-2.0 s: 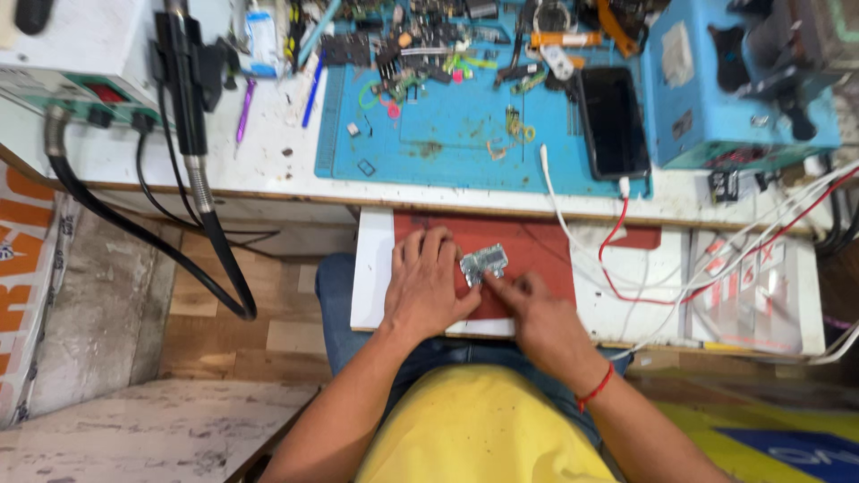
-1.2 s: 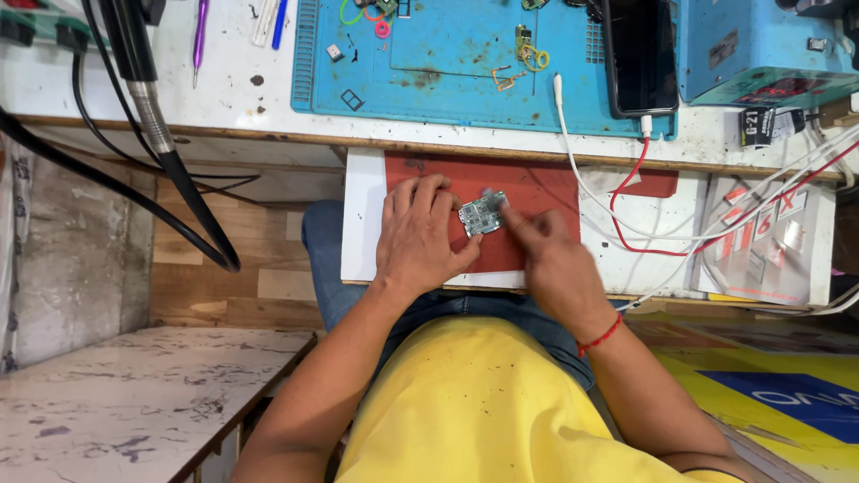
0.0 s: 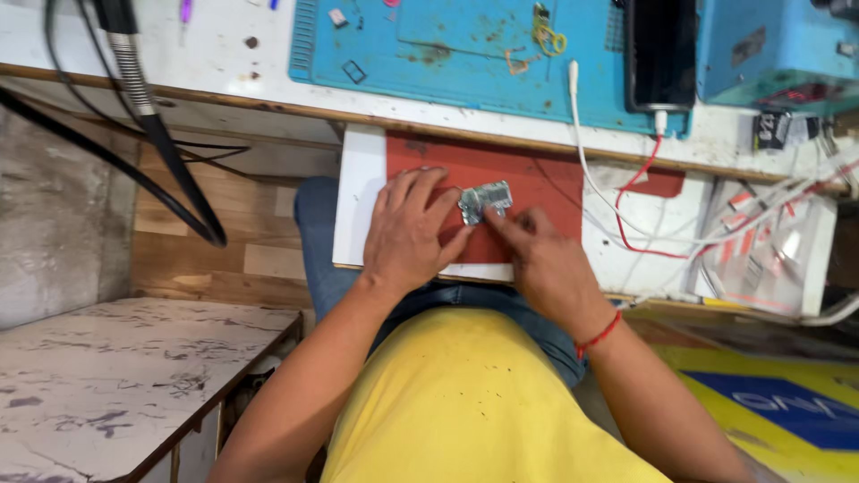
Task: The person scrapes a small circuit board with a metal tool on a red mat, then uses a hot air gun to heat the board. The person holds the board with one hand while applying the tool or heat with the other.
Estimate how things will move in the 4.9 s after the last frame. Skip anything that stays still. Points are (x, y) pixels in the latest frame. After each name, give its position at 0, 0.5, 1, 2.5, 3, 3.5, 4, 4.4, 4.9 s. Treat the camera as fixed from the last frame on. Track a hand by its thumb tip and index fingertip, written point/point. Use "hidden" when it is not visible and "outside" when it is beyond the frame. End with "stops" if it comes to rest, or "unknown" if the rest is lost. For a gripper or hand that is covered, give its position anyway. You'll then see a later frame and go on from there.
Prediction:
small gray scraping tool: (481, 207) (482, 213) (502, 195) (499, 221) (491, 218) (497, 197) (483, 197) (473, 202) (498, 202)
right hand: (522, 247)/(489, 205) (530, 259)/(495, 219) (525, 238)/(503, 195) (527, 253)/(492, 195) (525, 256)/(490, 203) (520, 239)/(498, 186) (513, 245)/(483, 190) (509, 256)/(481, 204) (527, 255)/(503, 210)

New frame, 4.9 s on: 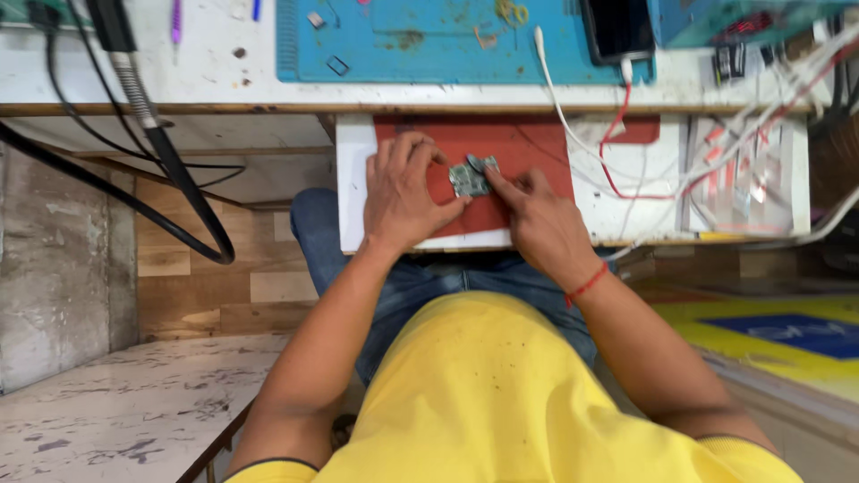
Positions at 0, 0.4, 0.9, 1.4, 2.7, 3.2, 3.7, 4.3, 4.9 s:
small gray scraping tool: (481, 166) (478, 192) (488, 167) (488, 174) (464, 182) (490, 158) (487, 160) (463, 185) (481, 166)
right hand: (517, 210)/(487, 173) (519, 212)/(480, 177) (521, 197)/(486, 158) (514, 209)/(492, 173) (504, 214)/(473, 187) (528, 203)/(504, 166) (526, 204)/(499, 167) (506, 214)/(470, 186) (529, 214)/(496, 175)

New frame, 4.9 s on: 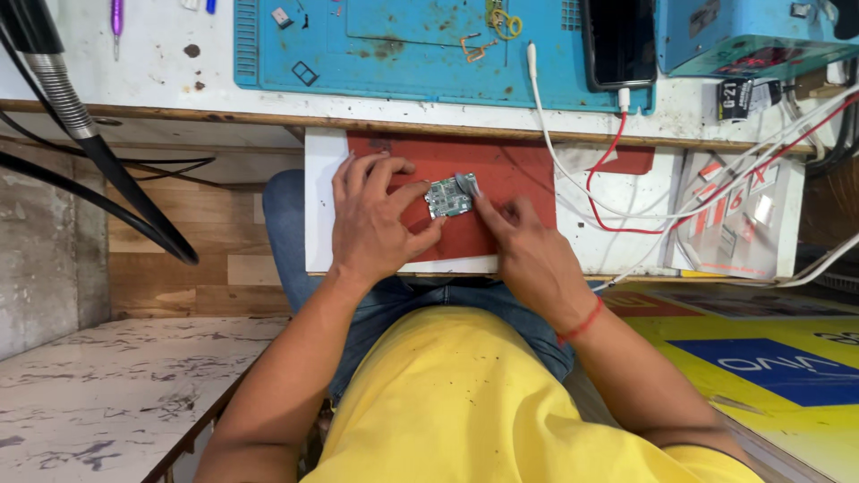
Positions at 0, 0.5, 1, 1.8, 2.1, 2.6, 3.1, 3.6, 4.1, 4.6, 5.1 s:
small gray scraping tool: (470, 188) (468, 200) (450, 211) (463, 182) (449, 201) (445, 202) (441, 206) (462, 200) (476, 177) (470, 180) (463, 188)
right hand: (515, 245)/(485, 199) (515, 253)/(480, 208) (481, 238)/(444, 197) (490, 228)/(459, 186) (479, 234)/(444, 190) (480, 235)/(437, 190) (479, 238)/(432, 192) (496, 234)/(460, 189) (512, 229)/(484, 189) (509, 229)/(479, 189) (501, 238)/(474, 197)

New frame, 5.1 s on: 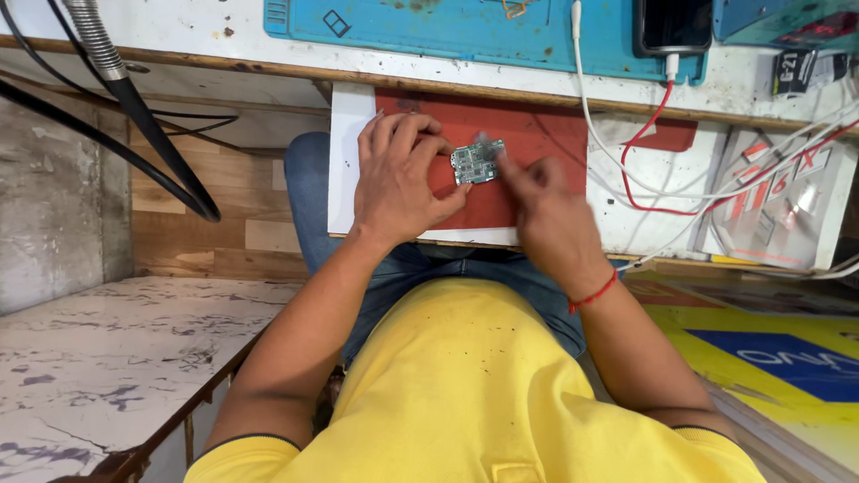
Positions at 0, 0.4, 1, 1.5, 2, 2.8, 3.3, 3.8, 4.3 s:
small green circuit board: (478, 162) (480, 160) (484, 160) (483, 164) (484, 159) (479, 163) (460, 146) stops
small gray scraping tool: (491, 150) (501, 139) (495, 174) (496, 168) (494, 148) (496, 155) (472, 149) (462, 161) (480, 159)
left hand: (465, 189)/(446, 156) (466, 185)/(447, 151) (471, 180)/(452, 145) (473, 180)/(456, 147) (468, 184)/(449, 150) (471, 190)/(452, 143) (461, 180)/(426, 143) (455, 181)/(432, 147) (453, 181)/(434, 142)
right hand: (528, 204)/(502, 159) (530, 192)/(509, 149) (528, 200)/(499, 154) (533, 206)/(503, 161) (529, 198)/(504, 157) (526, 200)/(505, 158) (517, 195)/(481, 154) (509, 203)/(471, 165) (514, 190)/(480, 143)

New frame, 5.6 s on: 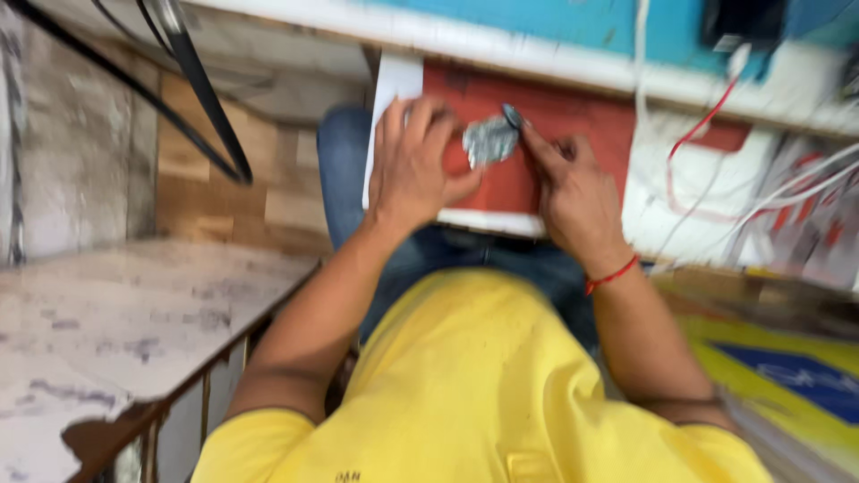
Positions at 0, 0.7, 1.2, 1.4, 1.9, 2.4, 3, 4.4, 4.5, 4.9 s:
small gray scraping tool: (517, 121) (507, 139) (502, 139) (488, 157) (485, 156) (495, 151) (511, 136) (508, 138) (486, 159) (502, 154)
right hand: (542, 169)/(521, 128) (542, 190)/(510, 145) (535, 187)/(508, 147) (532, 191)/(500, 148) (530, 192)/(503, 143) (535, 195)/(507, 148) (540, 191)/(515, 141) (539, 201)/(518, 155) (534, 205)/(509, 159) (541, 199)/(516, 148)

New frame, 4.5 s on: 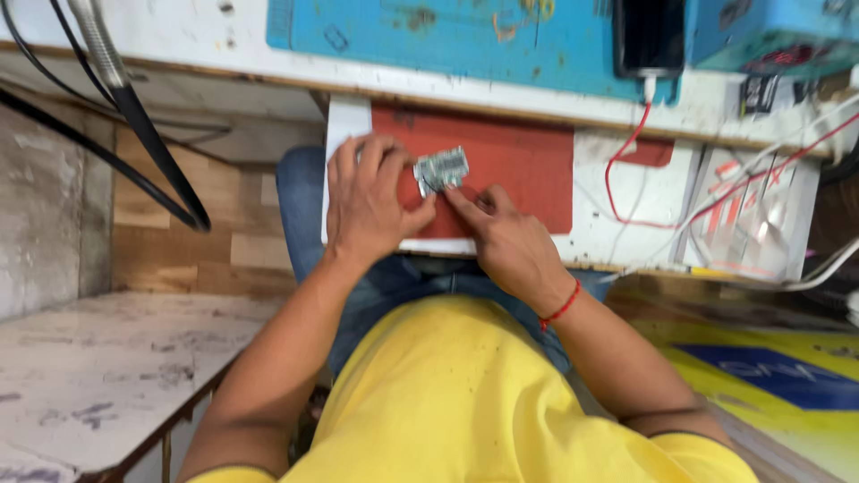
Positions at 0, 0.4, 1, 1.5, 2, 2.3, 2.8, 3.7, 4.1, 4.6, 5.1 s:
small gray scraping tool: (439, 185) (453, 179) (466, 168) (459, 149) (458, 162) (454, 173) (458, 173) (440, 182) (424, 163) (448, 158) (457, 160)
right hand: (489, 226)/(460, 184) (494, 219)/(465, 173) (518, 179)/(466, 165) (502, 202)/(464, 167) (501, 214)/(469, 172) (498, 215)/(468, 173) (493, 218)/(468, 174) (477, 211)/(447, 167) (471, 214)/(440, 170) (477, 202)/(451, 161) (488, 205)/(461, 160)

